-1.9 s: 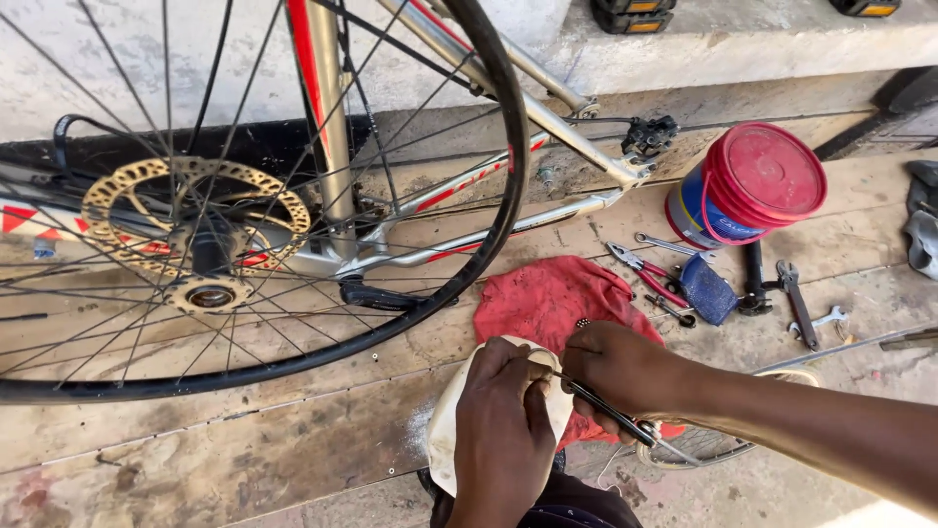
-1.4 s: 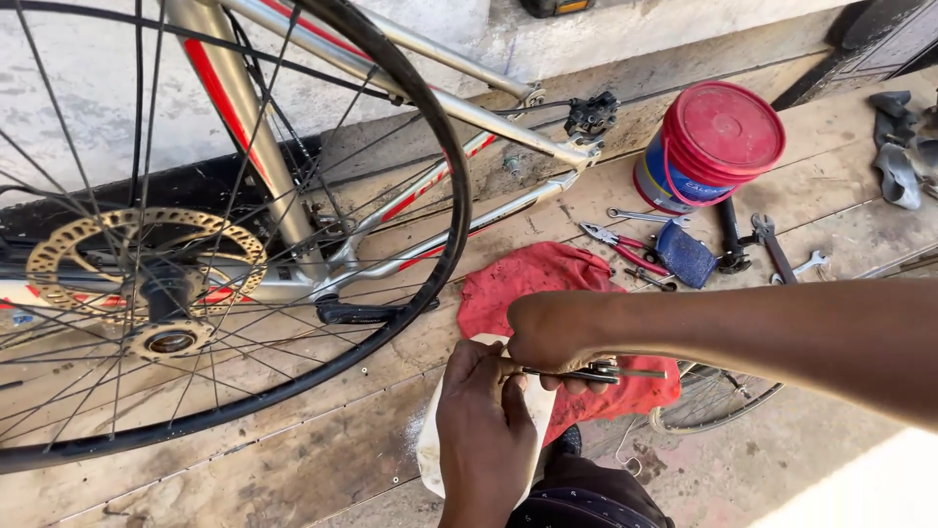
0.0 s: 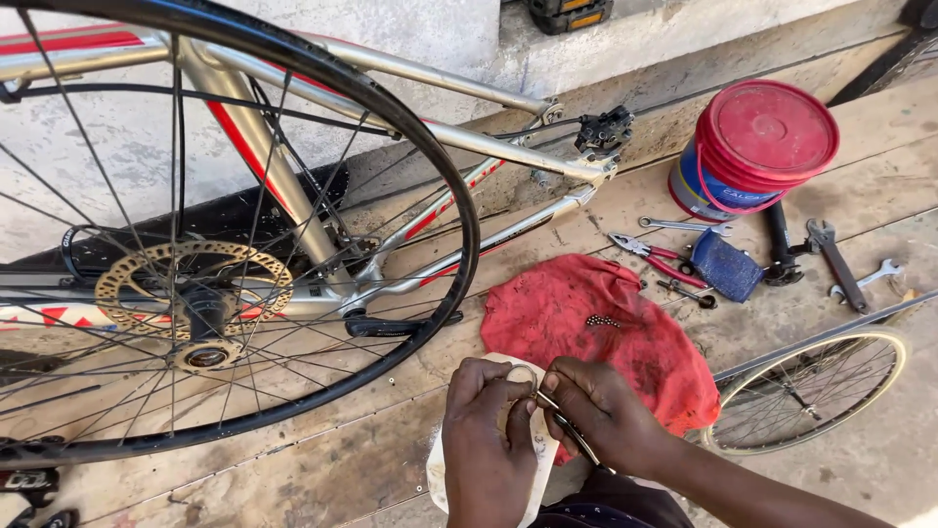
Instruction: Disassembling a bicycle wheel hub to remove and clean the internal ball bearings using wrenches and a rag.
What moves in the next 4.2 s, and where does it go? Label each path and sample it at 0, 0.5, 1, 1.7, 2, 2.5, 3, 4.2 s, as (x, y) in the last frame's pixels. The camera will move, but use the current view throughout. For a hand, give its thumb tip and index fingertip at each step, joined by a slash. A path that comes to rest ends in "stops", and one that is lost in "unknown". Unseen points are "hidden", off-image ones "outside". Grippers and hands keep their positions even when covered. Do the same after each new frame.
white plastic degreaser jug: (484, 440) (494, 433) (496, 437) (531, 456) (541, 445) (536, 437) (518, 435) (491, 439)
folding hex key multi-tool: (572, 431) (579, 419) (579, 420) (612, 417) (594, 439) (572, 439) (577, 437) (568, 434)
left hand: (518, 406)/(529, 395) (523, 400)/(537, 392) (519, 408)/(537, 391) (553, 370)/(541, 366) (563, 350)/(530, 363) (550, 339)/(518, 359) (533, 389)/(494, 362) (467, 365)/(475, 363)
right hand: (543, 378)/(558, 416) (552, 378)/(558, 413) (554, 380)/(563, 415) (568, 405)/(568, 421) (533, 441)/(560, 427) (528, 432)/(548, 424) stops

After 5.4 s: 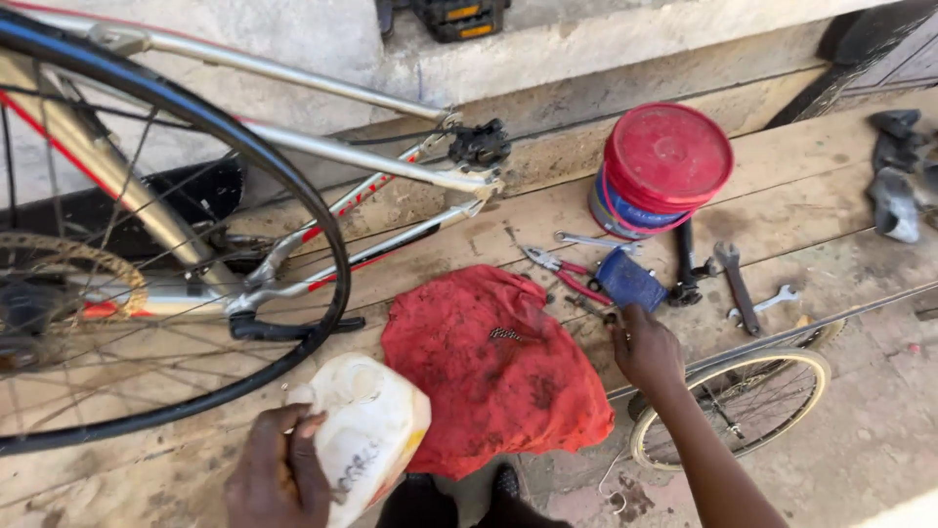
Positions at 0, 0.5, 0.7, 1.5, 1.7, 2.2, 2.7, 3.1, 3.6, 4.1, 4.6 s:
white plastic degreaser jug: (356, 433) (362, 407) (369, 393) (382, 364) (385, 365) (390, 374) stops
bunch of small steel ball bearings: (504, 334) (504, 334) (504, 334) (504, 334) (504, 334) (499, 336) (504, 338) (501, 342) (491, 338) (475, 331) (497, 342)
left hand: (307, 422)/(310, 412) (340, 386)/(348, 374) (353, 375)/(359, 363) (395, 345)/(398, 331) (393, 346)/(397, 333) (394, 349)/(393, 342) (393, 352)/(392, 345) (394, 349)/(393, 344) (402, 345)/(405, 333) (409, 341)/(407, 330) (406, 349)/(406, 336)
right hand: (615, 329)/(624, 323) (599, 339)/(614, 326) (546, 343)/(547, 316) (522, 338)/(488, 319) (509, 365)/(513, 326) (487, 374)/(503, 330) (501, 382)/(516, 336) (496, 381)/(507, 336) (465, 367)/(443, 340) (485, 327)/(465, 319) (486, 382)/(493, 331)

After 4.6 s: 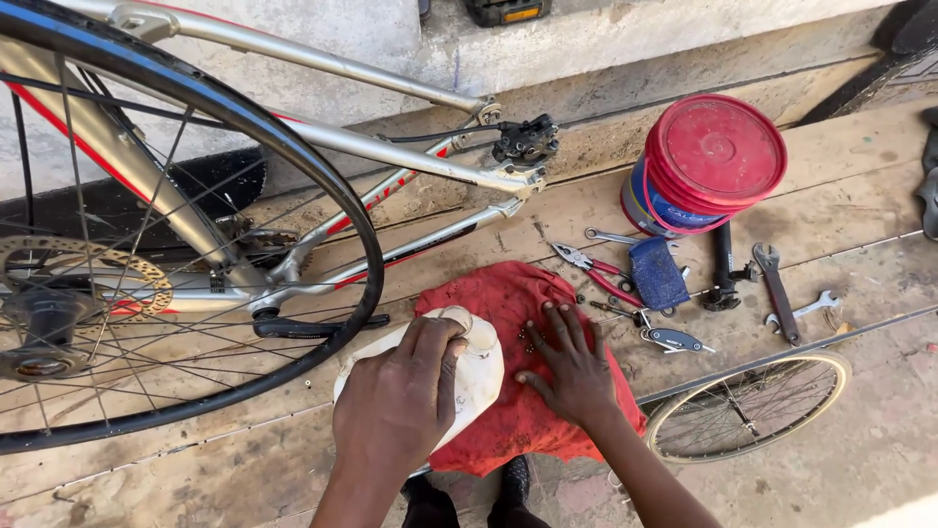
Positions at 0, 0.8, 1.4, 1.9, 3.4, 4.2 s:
white plastic degreaser jug: (440, 378) (437, 382) (436, 392) (387, 410) (369, 435) (348, 428)
dark metal hub axle: (616, 311) (616, 311) (616, 311) (616, 311) (493, 371) (470, 369)
left hand: (451, 352)/(452, 338) (449, 348)/(445, 339) (431, 361)/(431, 347) (332, 401)/(334, 389) (330, 404)/(330, 389) (316, 405)/(323, 387)
right hand: (516, 380)/(524, 327) (524, 387)/(531, 334) (557, 372)/(567, 324) (640, 323)/(639, 304) (492, 388)/(477, 340) (498, 383)/(470, 369)

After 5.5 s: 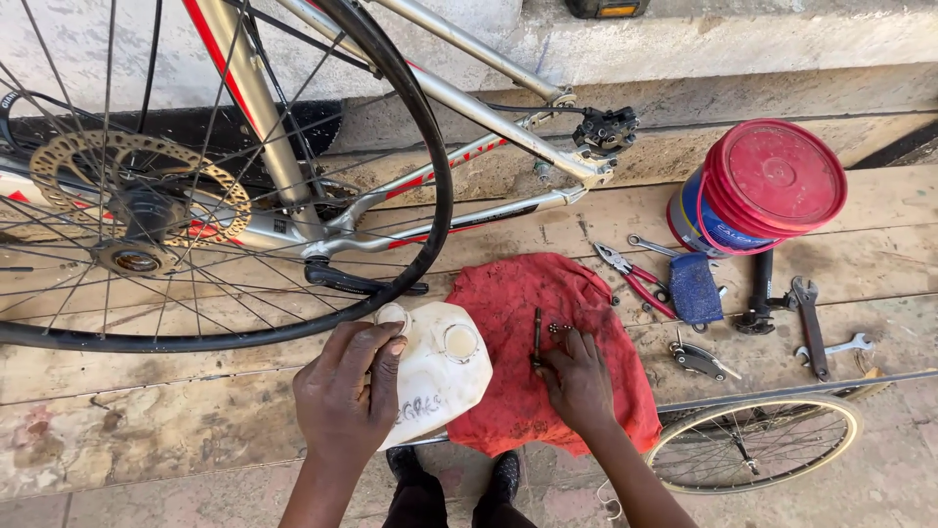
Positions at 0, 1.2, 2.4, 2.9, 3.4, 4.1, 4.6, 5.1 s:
white plastic degreaser jug: (428, 370) (426, 369) (423, 367) (425, 371) (425, 370) (424, 373) (433, 375) (444, 379)
right hand: (536, 370)/(547, 362) (503, 371)/(488, 344) (541, 368)/(525, 318) (536, 381)/(548, 346) (554, 364)/(562, 358) (547, 368)/(572, 329) (526, 417)/(540, 373) (617, 396)/(571, 395)

